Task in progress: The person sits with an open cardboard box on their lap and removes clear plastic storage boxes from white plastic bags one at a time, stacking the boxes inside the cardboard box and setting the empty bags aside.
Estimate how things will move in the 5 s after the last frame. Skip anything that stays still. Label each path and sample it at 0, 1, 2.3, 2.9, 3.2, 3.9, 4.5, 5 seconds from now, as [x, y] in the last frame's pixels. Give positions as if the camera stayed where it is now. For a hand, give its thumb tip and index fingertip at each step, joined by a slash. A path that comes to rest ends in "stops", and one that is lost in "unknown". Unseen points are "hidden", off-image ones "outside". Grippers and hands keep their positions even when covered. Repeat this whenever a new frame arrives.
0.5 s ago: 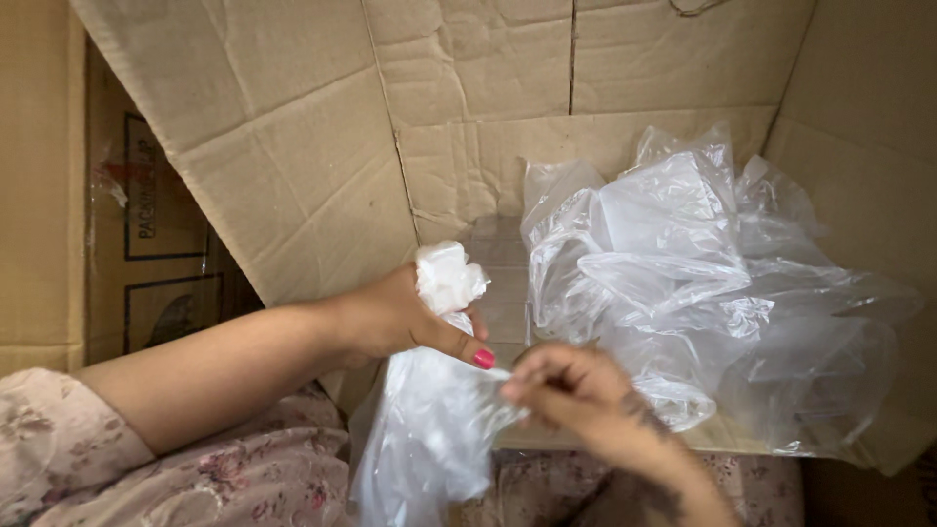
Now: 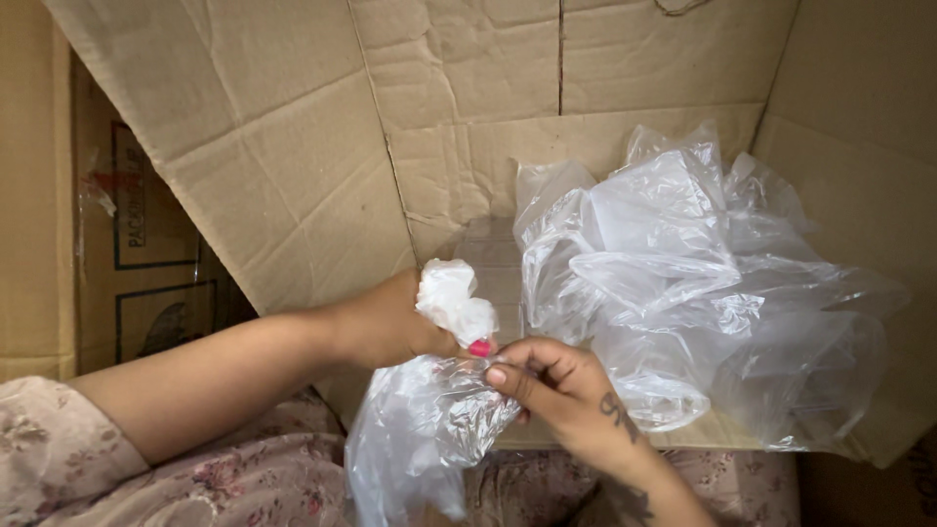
bunch of white plastic bags: [422, 384] [426, 376] [391, 415] [397, 362] [404, 355] [442, 359] [437, 378] [400, 367]
clear plastic bag: [471, 417] [485, 405] [488, 417] [489, 394] [489, 402] [793, 146] [778, 179] [778, 179]
left hand: [467, 351]/[478, 316] [473, 341]/[483, 311] [452, 307]/[450, 320] [450, 263]/[453, 268] [468, 283]/[471, 275] [454, 304]/[478, 267] [481, 336]/[495, 304] [444, 348]/[437, 319]
right hand: [499, 375]/[490, 375] [521, 349]/[510, 357] [527, 319]/[530, 291] [566, 309]/[547, 306] [535, 318]/[506, 324] [874, 282]/[848, 270] [477, 366]/[526, 295] [521, 417]/[538, 360]

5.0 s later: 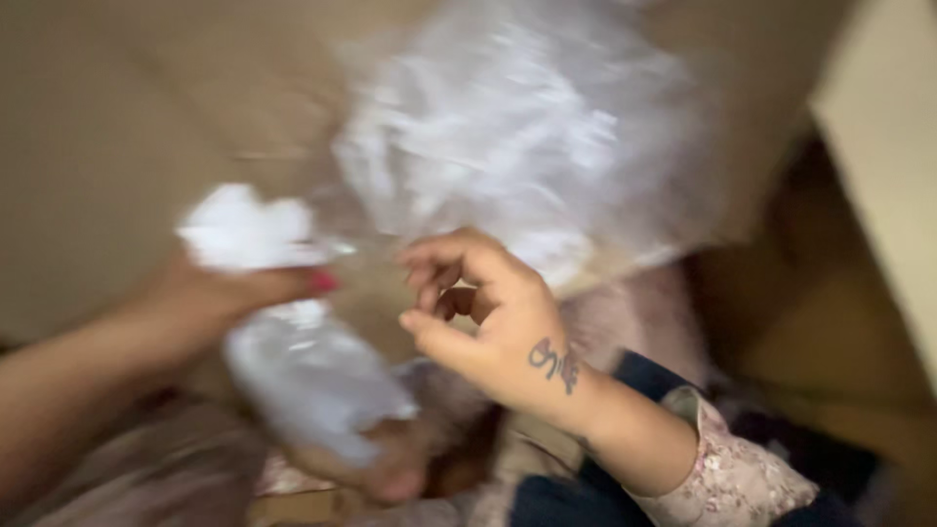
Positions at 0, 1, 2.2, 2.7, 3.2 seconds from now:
bunch of white plastic bags: [286, 322] [268, 315] [320, 337] [303, 334] [287, 326]
left hand: [324, 284]/[312, 257] [349, 285]/[342, 252] [328, 268]/[343, 245] [311, 263]/[303, 239] [292, 251]/[284, 234]
right hand: [417, 323]/[413, 259] [805, 439]/[793, 411] [576, 384]/[583, 344] [317, 308]/[320, 235] [325, 297]/[341, 295]

